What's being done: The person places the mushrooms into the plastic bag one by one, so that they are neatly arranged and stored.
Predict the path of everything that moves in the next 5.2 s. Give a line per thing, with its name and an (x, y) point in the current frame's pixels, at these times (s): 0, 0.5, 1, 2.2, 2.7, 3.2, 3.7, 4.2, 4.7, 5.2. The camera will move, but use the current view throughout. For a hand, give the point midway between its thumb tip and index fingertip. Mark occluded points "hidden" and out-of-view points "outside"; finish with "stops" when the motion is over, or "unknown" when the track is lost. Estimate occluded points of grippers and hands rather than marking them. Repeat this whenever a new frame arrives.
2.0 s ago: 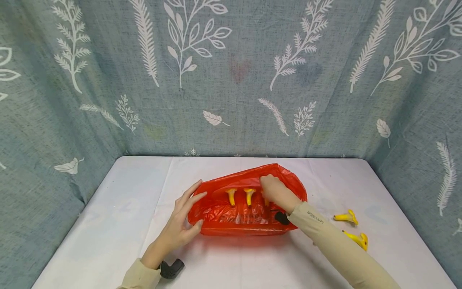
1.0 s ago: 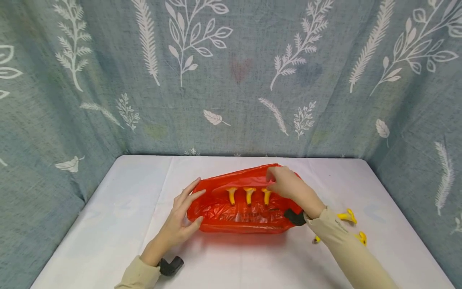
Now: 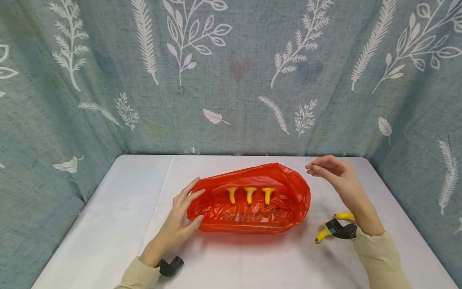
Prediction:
yellow chanterelle mushroom: (345, 216) (345, 216) (345, 216) (346, 218) (349, 221) (353, 221) (351, 216) (341, 206) (328, 197) (323, 189)
right hand: (303, 167) (333, 182) (340, 200) (339, 211) (343, 214) (345, 214) (341, 210) (330, 200) (321, 193) (316, 183)

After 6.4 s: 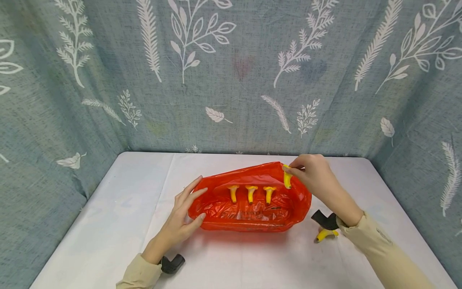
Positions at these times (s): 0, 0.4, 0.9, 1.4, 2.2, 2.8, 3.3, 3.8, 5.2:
yellow chanterelle mushroom: (287, 176) (268, 181) (251, 190) (243, 201) (241, 212) (242, 212) stops
right hand: (277, 171) (257, 177) (239, 187) (230, 193) (227, 201) (229, 201) (239, 192) (252, 181) (320, 208)

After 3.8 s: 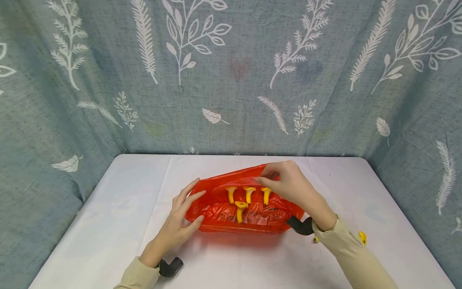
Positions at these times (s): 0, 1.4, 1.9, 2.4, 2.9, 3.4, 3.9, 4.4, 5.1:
yellow chanterelle mushroom: (316, 239) (316, 239) (316, 239) (325, 228) (323, 226) (323, 229) (319, 232) (313, 231) (314, 219)
left hand: (196, 204) (196, 196) stops
right hand: (249, 182) (317, 209) (315, 222) (314, 226) (313, 229) (309, 230) (303, 231) (298, 231) (301, 224)

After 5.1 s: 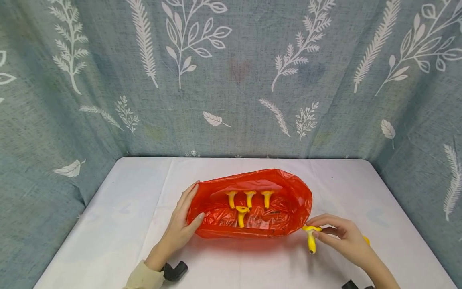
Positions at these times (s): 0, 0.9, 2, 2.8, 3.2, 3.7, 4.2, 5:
yellow chanterelle mushroom: (311, 238) (303, 220) (270, 191) (257, 195) (257, 204) (257, 214) (257, 217) (259, 218)
right hand: (303, 229) (294, 211) (260, 184) (248, 190) (249, 197) (249, 207) (251, 210) (252, 211)

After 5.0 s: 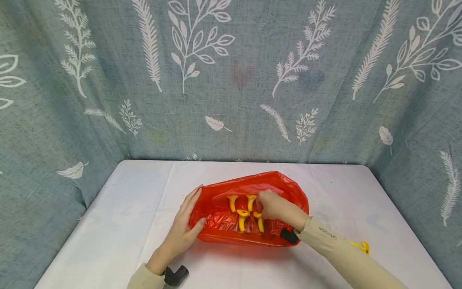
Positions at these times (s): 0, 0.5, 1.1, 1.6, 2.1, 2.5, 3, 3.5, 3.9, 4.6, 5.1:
right hand: (253, 214) (252, 212) (259, 204) (277, 198) (314, 206) (338, 214) (353, 230) (349, 241) (347, 240) (346, 241) (339, 240)

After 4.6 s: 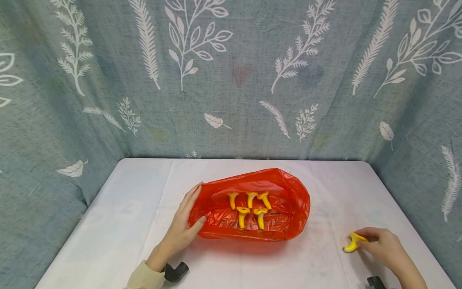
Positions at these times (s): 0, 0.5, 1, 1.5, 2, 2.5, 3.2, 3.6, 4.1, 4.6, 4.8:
yellow chanterelle mushroom: (353, 243) (354, 246) (347, 244) (338, 242) (329, 239) (327, 237) (324, 232) (320, 226) (307, 215) (293, 200) (287, 195)
right hand: (346, 238) (339, 237) (334, 235) (324, 234) (316, 229) (313, 225) (311, 219) (308, 214) (296, 203) (281, 192) (274, 187)

